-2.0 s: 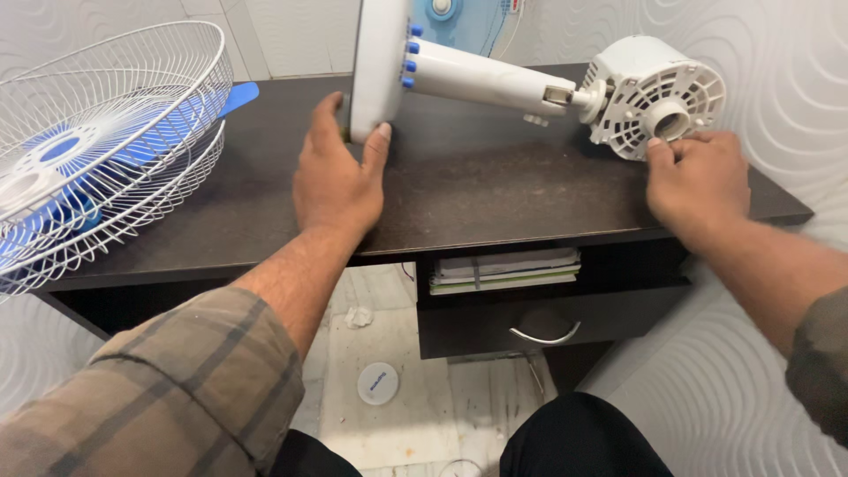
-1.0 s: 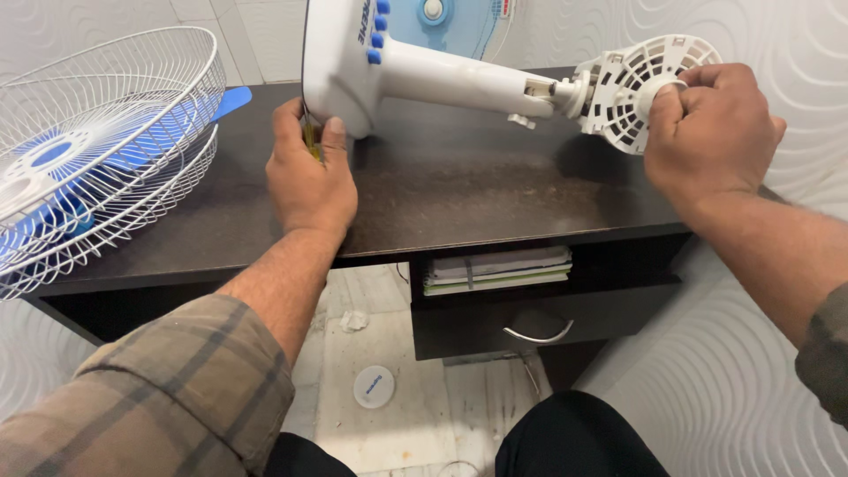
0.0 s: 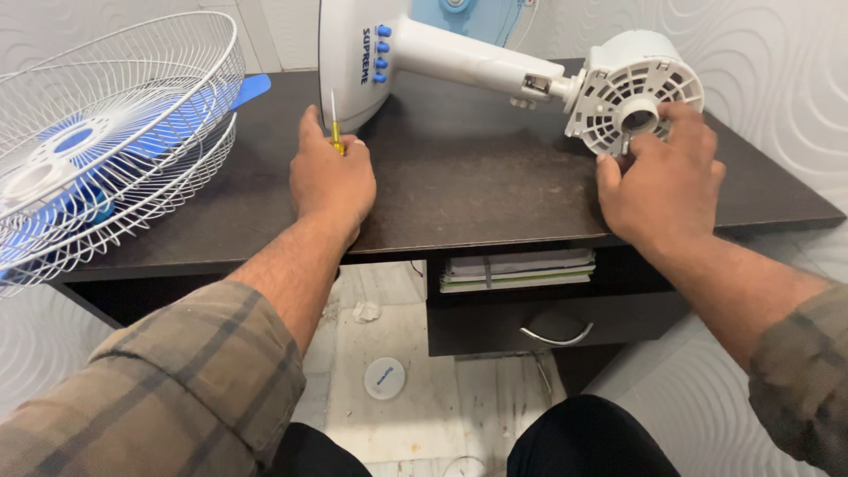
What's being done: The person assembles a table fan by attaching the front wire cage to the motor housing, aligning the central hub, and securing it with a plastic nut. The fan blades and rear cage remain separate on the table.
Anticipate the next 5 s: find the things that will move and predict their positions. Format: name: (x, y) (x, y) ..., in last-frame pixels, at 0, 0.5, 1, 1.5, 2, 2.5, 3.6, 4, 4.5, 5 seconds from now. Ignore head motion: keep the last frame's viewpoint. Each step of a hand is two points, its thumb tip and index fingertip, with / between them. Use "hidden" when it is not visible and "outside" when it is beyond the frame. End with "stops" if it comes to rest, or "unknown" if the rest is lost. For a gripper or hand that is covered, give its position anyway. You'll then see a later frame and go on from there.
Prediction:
yellow screwdriver: (337, 136) (349, 137) (272, 150) (282, 177) (205, 207) stops
left hand: (349, 142)/(306, 110) (370, 175)/(356, 131) (306, 183)/(260, 144) (325, 182)/(277, 154) (328, 184)/(283, 144) (320, 185)/(314, 166) outside outside outside outside
right hand: (602, 164)/(633, 157) (595, 169)/(645, 136) (601, 167)/(649, 132) (495, 182)/(503, 156) (480, 181)/(490, 176) (475, 181)/(490, 177) (408, 157)/(423, 157) (340, 165)/(356, 168) (326, 106)/(334, 143) (325, 122)/(333, 151)

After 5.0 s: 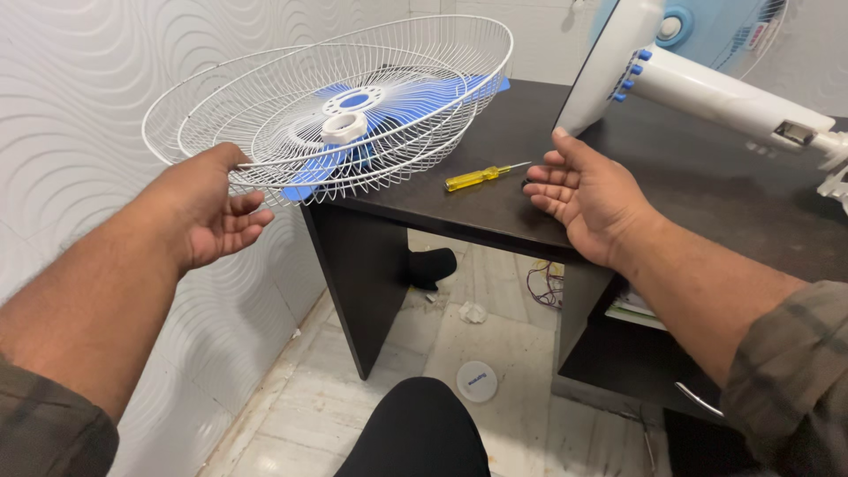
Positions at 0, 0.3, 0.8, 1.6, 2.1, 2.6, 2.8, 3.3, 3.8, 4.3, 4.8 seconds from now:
white wire cage with perforated hub: (352, 101) (351, 103) (373, 106) (386, 105) (377, 82) (379, 72) (378, 47) outside (738, 2) (837, 108) (839, 119)
blue fan blades: (363, 127) (364, 128) (390, 133) (396, 133) (404, 127) stops
white wire cage with wide centre ring: (347, 156) (348, 156) (370, 159) (370, 160) (372, 145) stops
left hand: (245, 161)/(252, 179) (241, 159)/(262, 175) (268, 157)/(296, 180) (273, 159)/(271, 183) (237, 119)/(251, 177) (190, 82)/(235, 137) (167, 56)/(225, 117) outside/(304, 28) (608, 2)/(554, 31) (726, 128)/(683, 124) (659, 141)/(659, 160)
right hand: (560, 131)/(548, 159) (558, 136)/(548, 161) (548, 135)/(540, 159) (510, 88)/(503, 141) (524, 88)/(503, 117) (537, 69)/(513, 105) (554, 43)/(522, 88) outside/(697, 23) outside outside outside

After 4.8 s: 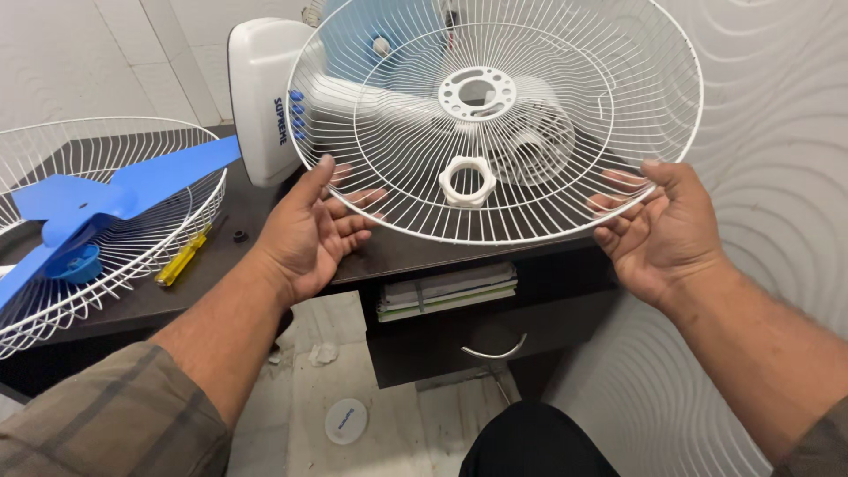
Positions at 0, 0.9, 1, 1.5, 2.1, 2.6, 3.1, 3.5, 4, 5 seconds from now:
white table fan body with motor housing: (404, 113) (404, 113) (404, 113) (404, 113) (404, 113) (412, 112) (420, 103) stops
white wire cage with perforated hub: (477, 93) (481, 101) (483, 104) (481, 103) (486, 101) (492, 107) (496, 100) (495, 100) (485, 98) (482, 91)
white plastic nut: (466, 182) (466, 182) (463, 202) (480, 183) (673, 219) (666, 207) (662, 199) (646, 202) (627, 215) (611, 233)
left hand: (328, 156)/(358, 167) (364, 191)/(370, 191) (361, 193)/(368, 192) (365, 200)/(369, 193) (370, 193)/(374, 192) (294, 148)/(245, 151) (316, 135)/(262, 137) (315, 133)/(258, 132) (365, 179)/(330, 147) (367, 205)/(321, 149)
right hand: (650, 161)/(613, 176) (524, 205)/(556, 168) (485, 215)/(519, 153) (499, 200)/(509, 147) (716, 137)/(681, 161) (679, 170)/(670, 168) (688, 164)/(675, 165) (674, 171)/(659, 173) (653, 179)/(642, 190) (621, 193)/(622, 199)

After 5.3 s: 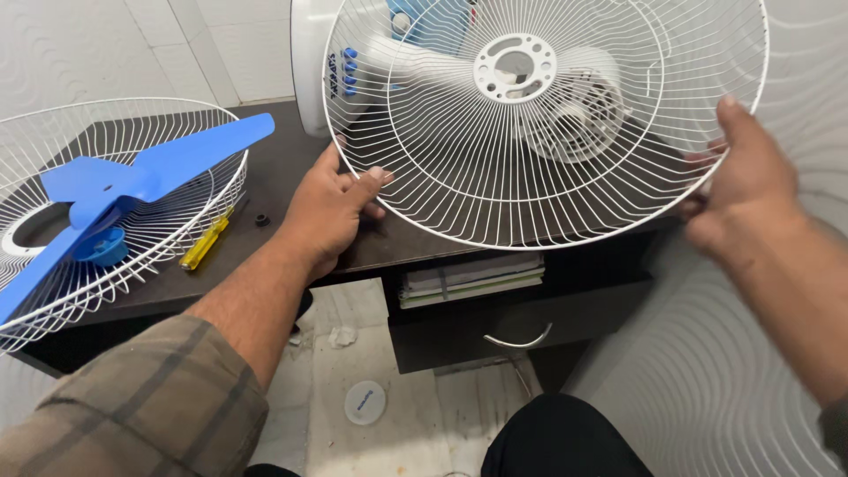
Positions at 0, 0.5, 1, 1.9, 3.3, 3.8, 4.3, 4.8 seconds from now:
white wire cage with perforated hub: (514, 68) (513, 70) (517, 69) (440, 47) (184, 47) (63, 64) (92, 138) (89, 148)
white plastic nut: (675, 198) (721, 155) (719, 163) (569, 171) (573, 87) (565, 105) (562, 115) (551, 139)
left hand: (384, 171)/(372, 138) (384, 171)/(357, 120) (370, 162)/(379, 148) (271, 103)/(276, 83) (141, 99)/(177, 99) (42, 183)/(64, 169) (58, 201)/(84, 198) outside/(47, 187)
right hand: (732, 105)/(714, 133) (716, 101)/(680, 132) (751, 103)/(674, 134) (551, 135)/(550, 147) (564, 68)/(561, 62) (559, 85)/(551, 81) (555, 96)/(544, 89) (549, 110)/(539, 110)

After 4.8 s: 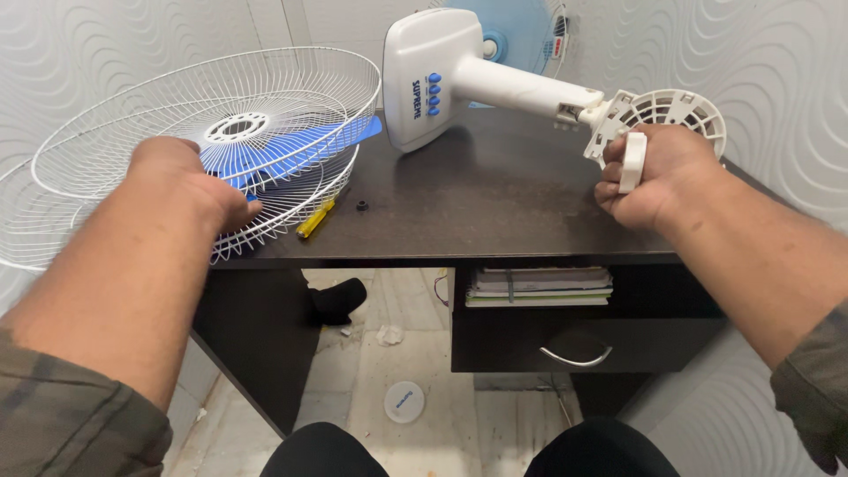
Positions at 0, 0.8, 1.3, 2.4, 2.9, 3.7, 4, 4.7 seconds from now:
white table fan body with motor housing: (533, 94) (532, 94) (533, 95) (538, 95) (541, 91) (551, 97) stops
white wire cage with perforated hub: (236, 129) (232, 136) (225, 145) stops
white plastic nut: (632, 162) (636, 149) (637, 153) (631, 159) (658, 100) (631, 205) (637, 219) hidden
left hand: (179, 153)/(203, 155) (153, 156)/(156, 189) (113, 149)/(82, 201) (212, 152)/(116, 97) (401, 149)/(395, 123) (610, 136)/(614, 171) (627, 170)/(644, 183) (612, 188)/(626, 197)
right hand: (633, 135)/(624, 134) (634, 130)/(625, 125) (637, 134)/(625, 126) (640, 144)/(627, 139) (663, 91)/(657, 83) (602, 145)/(601, 177) (604, 160)/(591, 183) (614, 243)/(657, 254)

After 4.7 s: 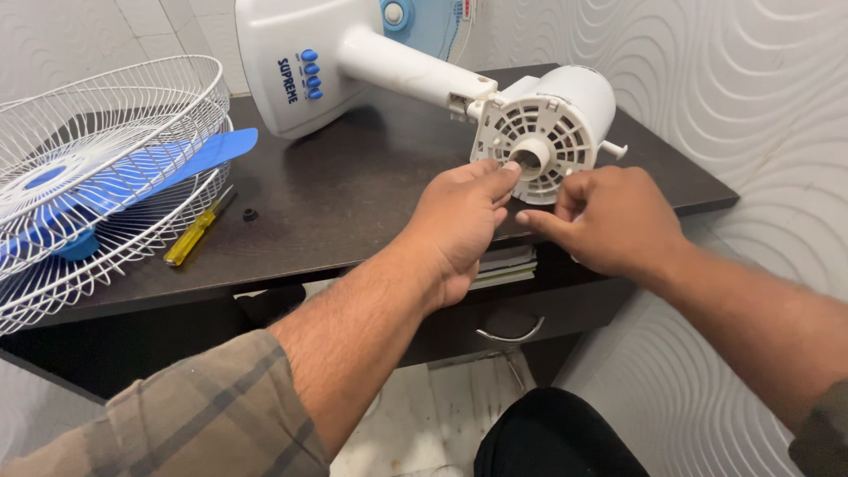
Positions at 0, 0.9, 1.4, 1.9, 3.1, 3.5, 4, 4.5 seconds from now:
white table fan body with motor housing: (431, 80) (425, 79) (436, 76) (446, 71) (421, 102) (423, 107) (410, 99) (410, 99)
white plastic nut: hidden hidden hidden (587, 187) (510, 217) (507, 219) (533, 193) (515, 219)
left hand: (514, 168)/(530, 176) (537, 140)/(499, 99) (572, 119)/(544, 33) (535, 178)/(476, 53) (421, 210)/(394, 140) (420, 212)/(389, 158) (373, 194)/(345, 156) (384, 229)/(376, 195)
right hand: (528, 224)/(571, 228) (544, 174)/(591, 68) (528, 118)/(592, 101) (530, 102)/(583, 113) (454, 186)/(472, 153) (463, 183)/(459, 159) (527, 128)/(517, 162) (501, 154)/(509, 198)

